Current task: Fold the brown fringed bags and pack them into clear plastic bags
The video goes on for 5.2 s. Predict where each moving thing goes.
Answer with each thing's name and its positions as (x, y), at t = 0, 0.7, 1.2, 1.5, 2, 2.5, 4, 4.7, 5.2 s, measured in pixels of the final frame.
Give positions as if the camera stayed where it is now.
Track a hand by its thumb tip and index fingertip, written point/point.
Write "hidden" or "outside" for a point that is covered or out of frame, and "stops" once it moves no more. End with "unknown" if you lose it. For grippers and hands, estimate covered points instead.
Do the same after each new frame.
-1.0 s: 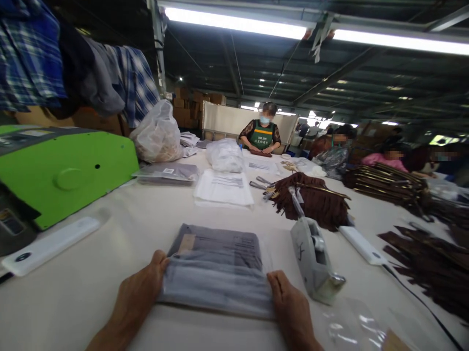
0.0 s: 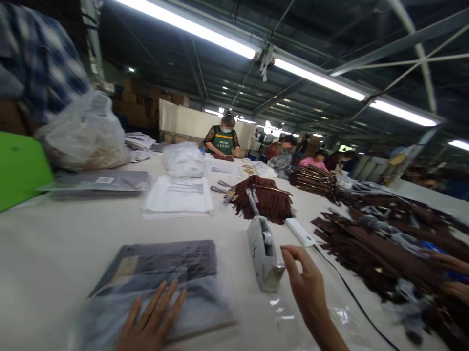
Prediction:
brown pouch in translucent plastic bag: (161, 288) (165, 289) (179, 289) (184, 289) (176, 300) (177, 295) (173, 289) (172, 284) (171, 295)
left hand: (172, 334)/(175, 290) (99, 278)/(90, 294) (124, 282)/(123, 281) (143, 277)/(134, 276) outside outside (190, 313)/(197, 294) (189, 329)/(187, 334) unknown
right hand: (282, 251)/(278, 252) (237, 267)/(235, 264) (239, 267)/(237, 261) (239, 266)/(237, 260) (249, 331)/(239, 293) unknown

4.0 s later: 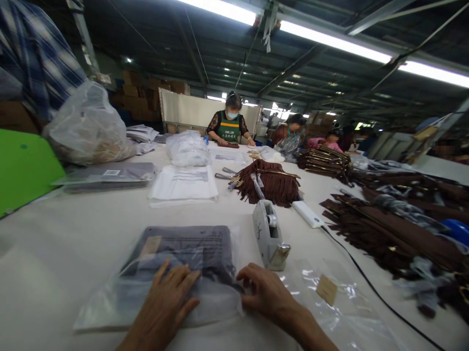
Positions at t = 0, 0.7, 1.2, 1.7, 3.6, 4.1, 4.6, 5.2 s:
brown pouch in translucent plastic bag: (177, 270) (176, 266) (176, 275) (182, 278) hidden (187, 302) (181, 296) (187, 291)
left hand: (194, 290)/(200, 274) (192, 305)/(191, 309) unknown
right hand: (246, 299)/(237, 282) (249, 278)/(242, 272) (238, 343)/(237, 347) (240, 337)/(237, 339) unknown

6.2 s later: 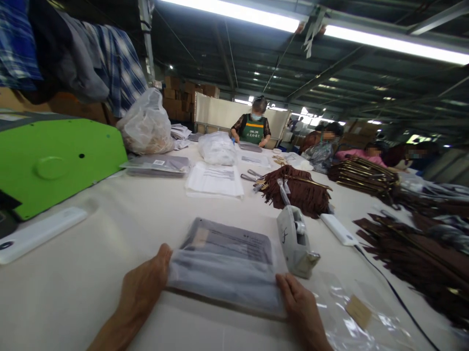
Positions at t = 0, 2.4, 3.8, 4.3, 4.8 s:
brown pouch in translucent plastic bag: (226, 263) hidden hidden (221, 261) (215, 264)
right hand: (277, 278)/(280, 293) (293, 285)/(295, 288) (308, 232)/(309, 237) (315, 274)/(325, 284) (198, 265)/(198, 263)

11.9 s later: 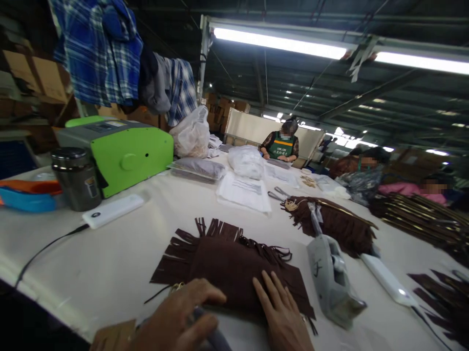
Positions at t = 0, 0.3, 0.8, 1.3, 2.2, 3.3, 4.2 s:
brown fringed bag: (233, 273) (229, 261) (223, 259) (235, 262) (241, 233) (221, 277) (223, 276)
left hand: (216, 326)/(226, 299) (203, 300)/(223, 271) (170, 285)/(195, 253) (192, 277)/(211, 254) (200, 225)/(205, 229) (131, 331)/(161, 290) (138, 268)/(147, 244)
right hand: (277, 311)/(255, 282) (289, 281)/(270, 256) (284, 260)/(264, 254) (284, 235)/(268, 237) (284, 229)/(270, 223) (258, 298)/(254, 263) (210, 287)/(209, 257)

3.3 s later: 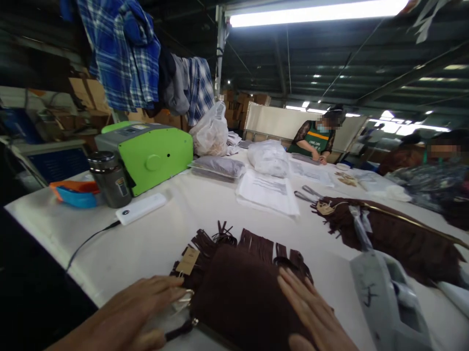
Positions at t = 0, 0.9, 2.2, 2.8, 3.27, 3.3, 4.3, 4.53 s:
brown fringed bag: (242, 291) (244, 287) (244, 288) (253, 296) (264, 294) (264, 295) (255, 288) (259, 288)
left hand: (152, 332)/(180, 293) (159, 267)/(168, 243) outside (169, 288)/(180, 294) (190, 292)/(199, 294) (195, 294)/(205, 296) (234, 277)/(230, 241) (252, 288)/(247, 251)
right hand: (288, 327)/(283, 283) (231, 296)/(229, 263) (264, 288)/(254, 291) (235, 284)/(230, 295) (212, 318)/(214, 318) (213, 317)/(215, 317) (271, 319)/(269, 278) (272, 322)/(269, 278)

